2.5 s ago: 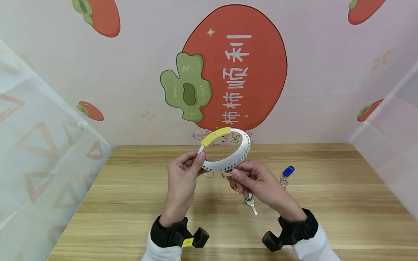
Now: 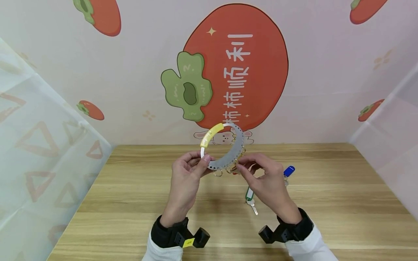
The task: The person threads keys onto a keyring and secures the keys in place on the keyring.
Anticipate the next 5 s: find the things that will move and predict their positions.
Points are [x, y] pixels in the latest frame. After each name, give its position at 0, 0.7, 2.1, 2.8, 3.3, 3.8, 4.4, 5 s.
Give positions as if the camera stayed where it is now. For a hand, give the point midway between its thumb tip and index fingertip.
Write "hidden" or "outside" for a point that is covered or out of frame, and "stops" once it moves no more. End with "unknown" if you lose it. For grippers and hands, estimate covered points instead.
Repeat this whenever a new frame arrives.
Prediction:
large metal keyring with yellow grip and tagged keys: [223, 148] [226, 151] [224, 160] [232, 173] [238, 195] [239, 194] [240, 187] [238, 188]
left hand: [206, 157] [207, 158] [215, 162] [216, 179] [229, 175] [232, 177] [227, 172] [228, 175]
right hand: [235, 166] [245, 158] [235, 167] [239, 167] [236, 172] [234, 173] [238, 169] [239, 171]

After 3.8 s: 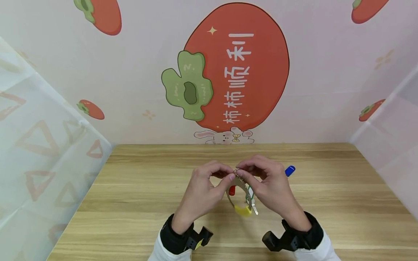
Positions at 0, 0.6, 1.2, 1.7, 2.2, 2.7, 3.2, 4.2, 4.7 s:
left hand: [233, 177] [227, 172] [229, 175] [232, 181] [233, 179] [230, 178] [232, 184] stops
right hand: [235, 173] [239, 168] [240, 171] [240, 172] [242, 173] [243, 170] stops

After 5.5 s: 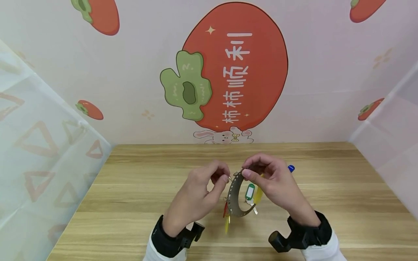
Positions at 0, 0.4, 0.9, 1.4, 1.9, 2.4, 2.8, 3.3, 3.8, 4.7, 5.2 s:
large metal keyring with yellow grip and tagged keys: [242, 194] [238, 186] [239, 183] [238, 183] [232, 191] [230, 197] [238, 200] [238, 198] [227, 194] [230, 191] [232, 190]
key with green tag: [250, 196] [250, 196] [250, 196] [250, 196] [250, 196] [250, 196] [250, 196] [250, 196] [250, 196] [250, 197] [250, 185]
right hand: [240, 173] [237, 176] [232, 177] [231, 180] [236, 185] [234, 181] [233, 183] [231, 182] [262, 163] [243, 200] [244, 192]

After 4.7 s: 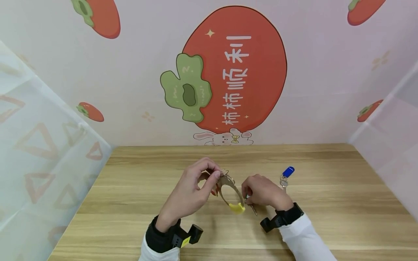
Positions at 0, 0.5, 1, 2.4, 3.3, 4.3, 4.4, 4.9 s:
large metal keyring with yellow grip and tagged keys: [229, 193] [232, 191] [230, 192] [230, 169] [230, 173] [237, 175] stops
key with green tag: [250, 199] [249, 186] [249, 171] [251, 158] [250, 163] [253, 169] stops
left hand: [219, 177] [219, 177] [220, 177] [222, 155] [225, 158] [227, 162] stops
right hand: [243, 202] [244, 193] [245, 168] [239, 148] [238, 151] [238, 153] stops

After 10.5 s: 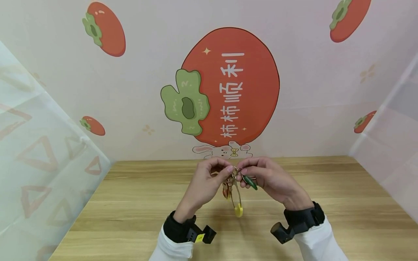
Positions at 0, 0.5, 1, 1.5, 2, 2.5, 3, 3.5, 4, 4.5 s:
large metal keyring with yellow grip and tagged keys: [234, 194] [238, 192] [238, 193] [241, 193] [245, 194] [248, 186] [247, 191] [244, 190] [245, 186] [248, 185]
key with green tag: [249, 181] [251, 181] [250, 179] [254, 179] [252, 176] [256, 170] [251, 174] [253, 172] stops
left hand: [231, 170] [230, 170] [229, 173] [230, 175] [235, 178] [236, 171] [235, 176] [237, 171] [234, 167] [235, 170]
right hand: [236, 172] [235, 171] [237, 170] [239, 172] [238, 170] [242, 162] [237, 166] [240, 163] stops

